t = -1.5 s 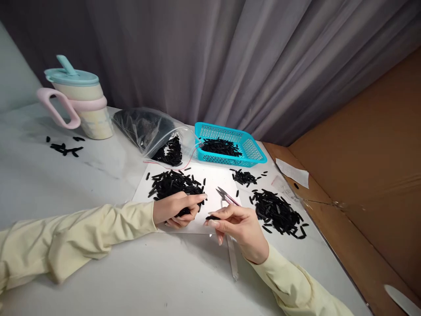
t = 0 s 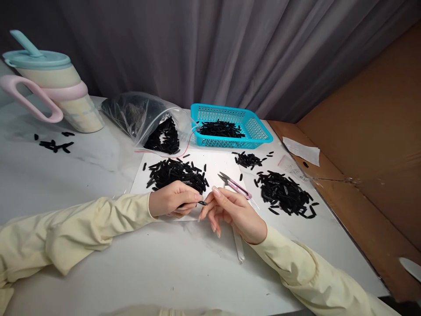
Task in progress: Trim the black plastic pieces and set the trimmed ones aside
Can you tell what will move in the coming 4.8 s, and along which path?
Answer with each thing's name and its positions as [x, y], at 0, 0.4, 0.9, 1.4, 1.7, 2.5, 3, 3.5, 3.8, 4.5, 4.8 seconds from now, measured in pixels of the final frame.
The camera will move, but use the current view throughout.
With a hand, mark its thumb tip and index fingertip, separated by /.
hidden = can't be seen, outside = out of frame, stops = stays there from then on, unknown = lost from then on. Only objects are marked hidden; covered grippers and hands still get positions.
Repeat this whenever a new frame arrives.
small black plastic piece: [203, 203] [202, 199] [202, 200] [201, 199] [201, 199] [201, 200] [202, 199] [203, 203] [203, 204] [230, 142] hidden
handful of black plastic pieces: [181, 205] [183, 202] [182, 202] [182, 202] [182, 202] [182, 201] [182, 201] [182, 201] [182, 201] [182, 196] [181, 192]
left hand: [204, 198]/[181, 207] [204, 193]/[181, 205] [202, 193]/[178, 208] [202, 193]/[180, 205] [202, 194]/[179, 205] [203, 192]/[179, 205] [202, 192]/[179, 204] [203, 193]/[178, 204] [202, 194]/[179, 205] [202, 182]/[184, 202] [200, 172]/[188, 201]
right hand: [212, 190]/[208, 205] [208, 198]/[206, 214] [207, 195]/[209, 214] [208, 197]/[205, 212] [208, 198]/[205, 212] [207, 199]/[204, 210] [208, 202]/[203, 202] [206, 208]/[206, 205] [206, 209]/[207, 208] [231, 144]/[229, 145] [213, 143]/[209, 138]

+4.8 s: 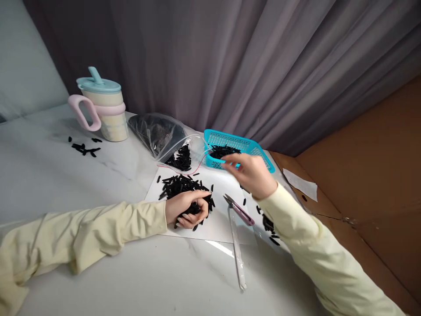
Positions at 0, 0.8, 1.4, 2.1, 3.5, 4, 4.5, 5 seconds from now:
small black plastic piece: hidden [212, 206] [213, 213] [220, 220] [210, 217] [211, 218] [210, 216] [211, 214]
handful of black plastic pieces: [193, 208] [192, 210] [194, 217] [192, 221] [192, 216] stops
left hand: [211, 192]/[198, 217] [213, 190]/[193, 214] [216, 230]/[193, 229] [217, 212]/[190, 221] [209, 211]/[191, 219] [209, 214]/[191, 219] [209, 210]/[188, 222] [209, 208]/[188, 221]
right hand: [224, 167]/[221, 163] [214, 207]/[215, 211] [218, 212]/[215, 215] [219, 215]/[217, 218] [216, 217]/[213, 226] [216, 220]/[214, 225] [217, 218]/[213, 224] [218, 215]/[212, 224]

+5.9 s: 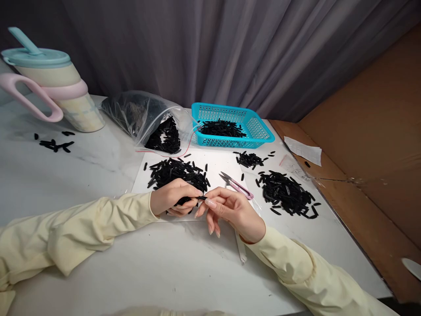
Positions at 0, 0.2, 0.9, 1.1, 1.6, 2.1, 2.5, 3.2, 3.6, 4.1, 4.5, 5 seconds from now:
small black plastic piece: [202, 197] [202, 199] [202, 203] [210, 192] hidden hidden hidden hidden hidden hidden hidden hidden
small black plastic piece: hidden hidden hidden hidden hidden hidden [220, 219] [209, 204] [208, 198] stops
left hand: [203, 192]/[182, 205] [204, 195]/[183, 206] [201, 194]/[183, 206] [203, 186]/[185, 205] [198, 167]/[183, 206] [200, 167]/[185, 205] [207, 195]/[177, 213] [204, 199]/[197, 215] [202, 193]/[196, 208] [201, 192]/[196, 209] [203, 189]/[191, 204] [205, 193]/[186, 200]
right hand: [207, 200]/[207, 205] [206, 199]/[206, 205] [205, 208]/[206, 201] [214, 194]/[216, 188] [213, 145]/[211, 146] [200, 193]/[194, 197] [228, 223]/[220, 223] [212, 205]/[209, 204] [215, 196]/[209, 208] [214, 195]/[213, 211] stops

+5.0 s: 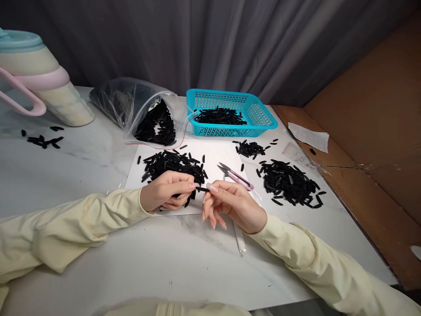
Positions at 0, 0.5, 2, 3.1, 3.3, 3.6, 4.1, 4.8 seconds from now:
left hand: [199, 185]/[181, 194] [199, 190]/[178, 196] [199, 189]/[178, 200] [198, 188]/[181, 201] [200, 187]/[183, 201] [200, 186]/[189, 202] [200, 189]/[193, 199] [200, 186]/[191, 197]
right hand: [209, 186]/[208, 201] [209, 188]/[206, 201] [208, 193]/[198, 212] [206, 194]/[202, 206] [206, 196]/[204, 202] [207, 200]/[205, 201] [205, 201]/[203, 197] [207, 198]/[203, 194]

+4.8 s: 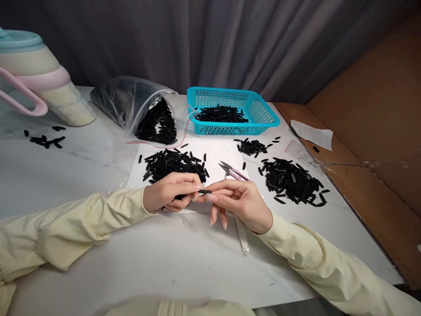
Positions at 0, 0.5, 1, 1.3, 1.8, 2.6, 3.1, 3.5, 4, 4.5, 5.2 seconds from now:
small black plastic piece: [205, 191] [204, 188] [203, 190] [203, 192] [213, 170] hidden hidden hidden hidden hidden hidden
small black plastic piece: hidden hidden hidden hidden hidden hidden hidden [195, 190] [209, 174] [206, 174] [213, 185]
handful of black plastic pieces: [180, 197] [181, 194] [183, 195] [183, 195] [183, 189] [179, 182] [182, 186] [179, 188] [182, 187] [181, 185] [180, 181]
left hand: [201, 185]/[193, 196] [205, 181]/[191, 193] [204, 180]/[190, 194] [205, 180]/[190, 194] [202, 169]/[192, 188] [195, 155]/[183, 182] [205, 168]/[195, 183] [202, 170]/[201, 185] [204, 171]/[211, 185] [200, 168]/[197, 182] [199, 166]/[196, 179]
right hand: [209, 196]/[205, 193] [211, 194]/[204, 191] [213, 191]/[202, 196] [211, 193]/[200, 198] [219, 171]/[215, 173] [187, 178]/[184, 181] [208, 183]/[191, 186] [213, 193]/[192, 189] [218, 178]/[210, 177] [203, 190]/[204, 180] [213, 188]/[213, 182]

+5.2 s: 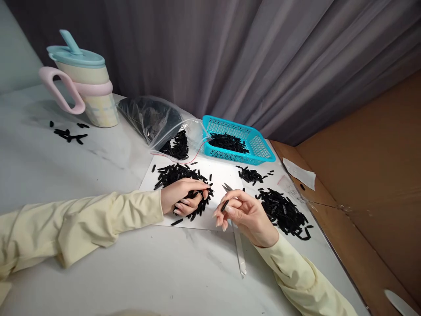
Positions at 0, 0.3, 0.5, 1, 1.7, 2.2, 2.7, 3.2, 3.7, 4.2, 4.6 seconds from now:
small black plastic piece: [224, 205] [222, 207] [221, 205] [222, 202] [216, 214] [217, 214] [213, 204] stops
handful of black plastic pieces: [191, 196] [191, 196] [191, 196] [191, 196] [191, 196] [191, 197] [191, 206] stops
left hand: [209, 185]/[206, 196] [208, 186]/[205, 198] [208, 186]/[206, 198] [209, 187]/[206, 199] [209, 187]/[206, 199] [209, 187]/[206, 200] [213, 197]/[208, 208] [213, 199]/[208, 211] [214, 201]/[207, 212] [215, 196]/[204, 213] [212, 199]/[203, 213]
right hand: [226, 207]/[224, 202] [226, 208]/[222, 206] [227, 205]/[222, 204] [222, 209]/[216, 198] [213, 220]/[215, 212] [213, 219]/[214, 211] [212, 211]/[212, 211] [219, 208]/[212, 216] [219, 207]/[210, 217] [217, 211]/[212, 217] [217, 212]/[217, 203]

